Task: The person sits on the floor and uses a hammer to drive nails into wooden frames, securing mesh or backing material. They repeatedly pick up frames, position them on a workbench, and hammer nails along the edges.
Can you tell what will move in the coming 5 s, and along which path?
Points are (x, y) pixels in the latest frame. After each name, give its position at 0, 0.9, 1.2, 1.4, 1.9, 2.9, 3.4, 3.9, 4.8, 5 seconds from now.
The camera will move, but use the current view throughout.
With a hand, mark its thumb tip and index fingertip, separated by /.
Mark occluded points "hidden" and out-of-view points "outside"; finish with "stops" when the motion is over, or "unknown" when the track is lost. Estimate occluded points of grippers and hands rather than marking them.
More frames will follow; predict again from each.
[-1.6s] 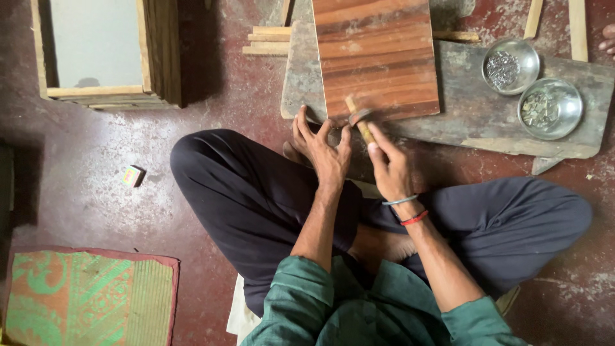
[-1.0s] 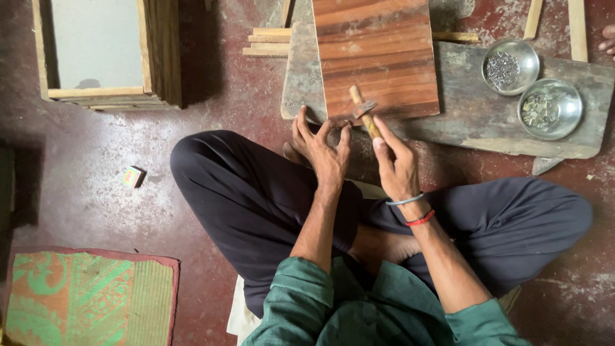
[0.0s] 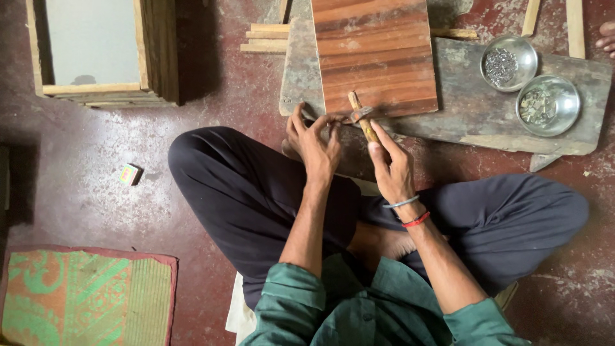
hammer with wooden handle and blue tape: (369, 133) (359, 131) (357, 133) (371, 132) (367, 135) (362, 124) (365, 127) (431, 130) (452, 120) (455, 117)
wooden frame with white sticker and wood-grain backing: (375, 54) (375, 54) (375, 54) (375, 54) (375, 54) (375, 54) (375, 54) (375, 54) (382, 63) (393, 59)
left hand: (338, 127)/(336, 120) (310, 138)/(330, 112) (309, 137)/(331, 113) (309, 136)/(330, 112) (311, 137)/(330, 111) (309, 136)/(328, 111) (308, 136)/(330, 111) (323, 136)/(337, 111) (331, 108)/(351, 82) (340, 69)/(359, 43)
right hand: (370, 143)/(375, 120) (363, 144)/(367, 122) (362, 145)/(367, 123) (370, 144)/(376, 124) (364, 143)/(368, 121) (365, 140)/(367, 119) (365, 139)/(369, 116) (428, 142)/(437, 120) (448, 132)/(458, 117) (449, 133)/(460, 119)

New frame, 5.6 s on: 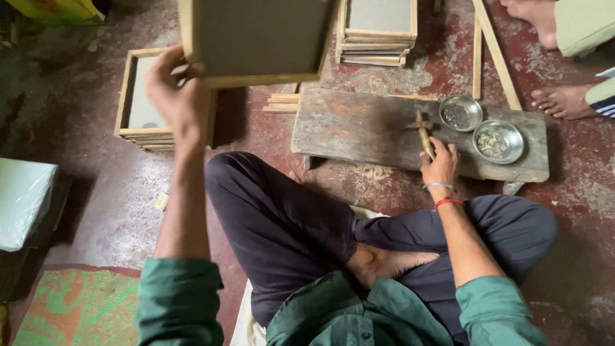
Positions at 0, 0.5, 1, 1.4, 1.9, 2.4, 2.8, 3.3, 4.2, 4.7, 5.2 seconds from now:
hammer with wooden handle and blue tape: (426, 142) (455, 137) stops
wooden frame with white sticker and wood-grain backing: (261, 34) (218, 23) (265, 59) (271, 33) (262, 25) (269, 31) stops
wooden frame with printed stripe on gray backing: (379, 12) (379, 12) (379, 12) (379, 12) (379, 12) (379, 12) outside outside (360, 61) (364, 76) (370, 87)
left hand: (194, 66)/(190, 46) (206, 97)/(205, 91) (246, 100)/(247, 101) (272, 73)/(270, 74) (271, 55)/(263, 54) (300, 54)/(304, 34) (312, 60)/(320, 42) (366, 51)/(362, 56) (296, 114)/(291, 99) (297, 105)/(296, 94) (380, 133)/(379, 126)
right hand: (423, 155)/(432, 137) (421, 240)/(367, 235) (305, 267)/(285, 266) (380, 243)/(374, 237) (396, 160)/(395, 149) (415, 30)/(424, 3) (412, 31)/(413, 21) (394, 70)/(393, 64) (406, 118)/(412, 98) (397, 152)/(403, 138) (391, 163)/(396, 157)

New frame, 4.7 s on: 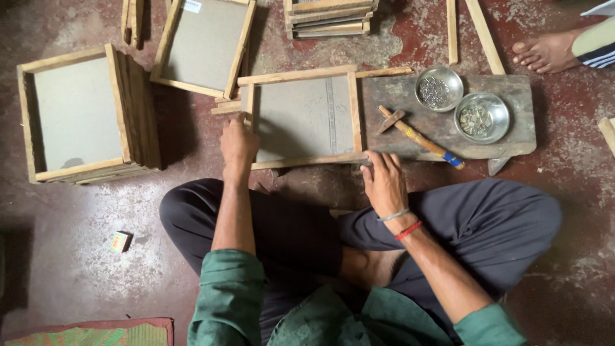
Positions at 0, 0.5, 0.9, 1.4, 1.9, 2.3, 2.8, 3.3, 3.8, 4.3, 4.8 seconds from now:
wooden frame with printed stripe on gray backing: (301, 118) (301, 126) (300, 126) (298, 123) (307, 121) (298, 62) outside outside stops
wooden frame with stained gray panel and wood-grain backing: (76, 114) (76, 114) (76, 114) (76, 114) (76, 114) (76, 114) (83, 103) (101, 88) (309, 121) (323, 133) (304, 128)
short wooden edge strip: (63, 60) (63, 60) (63, 60) (63, 60) (63, 60) (63, 60) (63, 60) (64, 50) (349, 64) stops
left hand: (250, 130)/(246, 116) (343, 149)/(340, 141) (351, 144)/(350, 147) (347, 147)/(345, 135) (326, 131)/(311, 116) (155, 138)/(126, 119) (114, 162)/(106, 152) (132, 126)/(129, 118) (307, 180)/(321, 157) (335, 196)/(346, 179) (297, 191)/(303, 167)
right hand: (364, 168)/(367, 152) (361, 177)/(366, 169) (360, 179)/(361, 170) (356, 177)/(357, 168) (357, 172)/(362, 159) (355, 127)/(366, 108) (355, 13)/(371, 3) (335, 92)/(330, 81) (374, 136)/(353, 131) (363, 159)/(374, 142) (367, 154)/(366, 143)

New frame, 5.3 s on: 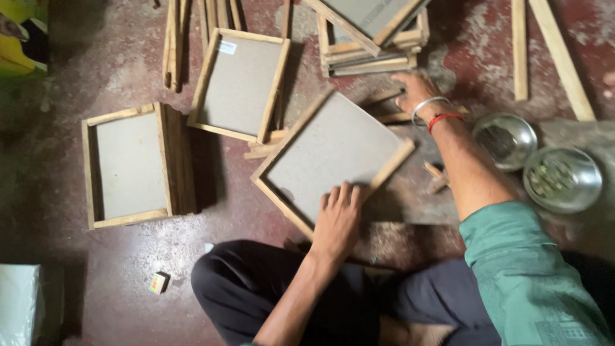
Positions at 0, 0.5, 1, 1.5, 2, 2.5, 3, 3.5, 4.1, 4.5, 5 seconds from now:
wooden frame with stained gray panel and wood-grain backing: (332, 161) (315, 156) (335, 170) (329, 177) (331, 177) stops
short wooden edge strip: (381, 97) (389, 73) (430, 217) (415, 232) (418, 232) (427, 231) (438, 218) (436, 212) (441, 221) stops
left hand: (349, 216)/(355, 188) (322, 212)/(338, 188) (344, 222)/(350, 204) (352, 227)/(351, 211) (354, 225)/(358, 210) (376, 191)/(373, 153) (380, 201)/(385, 150) (386, 193)/(386, 135) (382, 196)/(387, 141) stops
right hand: (397, 101)/(393, 78) (431, 101)/(432, 100) (393, 211)/(404, 200) (391, 213)/(398, 203) (393, 209)/(396, 207) (385, 217)/(394, 205) (386, 224)/(393, 205) (388, 224)/(394, 206) stops

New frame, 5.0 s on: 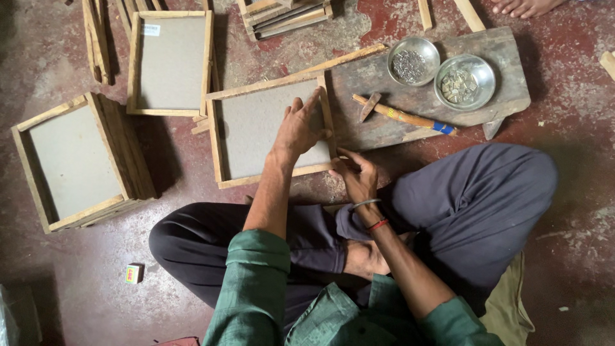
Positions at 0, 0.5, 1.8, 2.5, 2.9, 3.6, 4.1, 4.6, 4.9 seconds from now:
wooden frame with stained gray panel and wood-grain backing: (271, 130) (272, 133) (268, 123) (271, 115) (272, 114) (274, 129) stops
short wooden edge strip: (328, 117) (328, 120) (328, 116) (331, 103) (333, 97) hidden hidden hidden hidden
left hand: (327, 139)/(316, 88) (329, 140)/(317, 95) (307, 75)/(306, 76) (286, 128)/(268, 95) (225, 138)/(220, 132) (268, 140)/(245, 106) (323, 126)/(312, 76) stops
right hand: (336, 161)/(336, 148) (334, 160)/(336, 152) (320, 148)/(348, 149) (319, 136)/(325, 136) (324, 135)/(337, 126) (328, 142)/(337, 123) (332, 141)/(340, 120) (330, 141)/(340, 121) (335, 159)/(339, 133)

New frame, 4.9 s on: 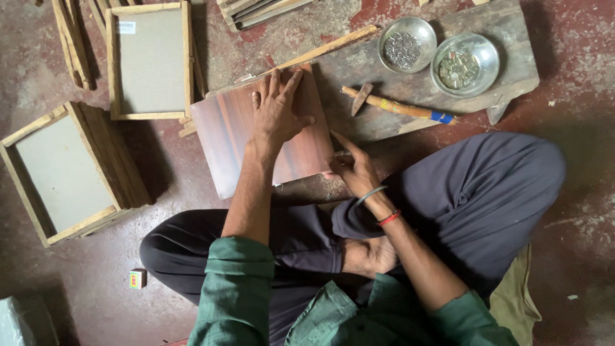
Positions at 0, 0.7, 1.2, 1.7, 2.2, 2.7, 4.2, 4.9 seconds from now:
wooden frame with stained gray panel and wood-grain backing: (263, 131) (264, 132) (266, 132) (265, 129) (274, 123) (279, 128) (264, 98) (273, 86)
left hand: (312, 126)/(298, 71) (311, 128)/(302, 74) (313, 130)/(303, 76) (313, 127)/(310, 73) (280, 178)/(263, 174) (317, 184)/(312, 182) (252, 160)/(246, 144) (245, 144)/(236, 128)
right hand: (328, 161)/(331, 132) (328, 163)/(331, 137) (330, 173)/(333, 141) (330, 168)/(336, 147) (332, 172)/(339, 150) (329, 184)/(338, 165) (328, 130)/(327, 106) (331, 135)/(323, 113)

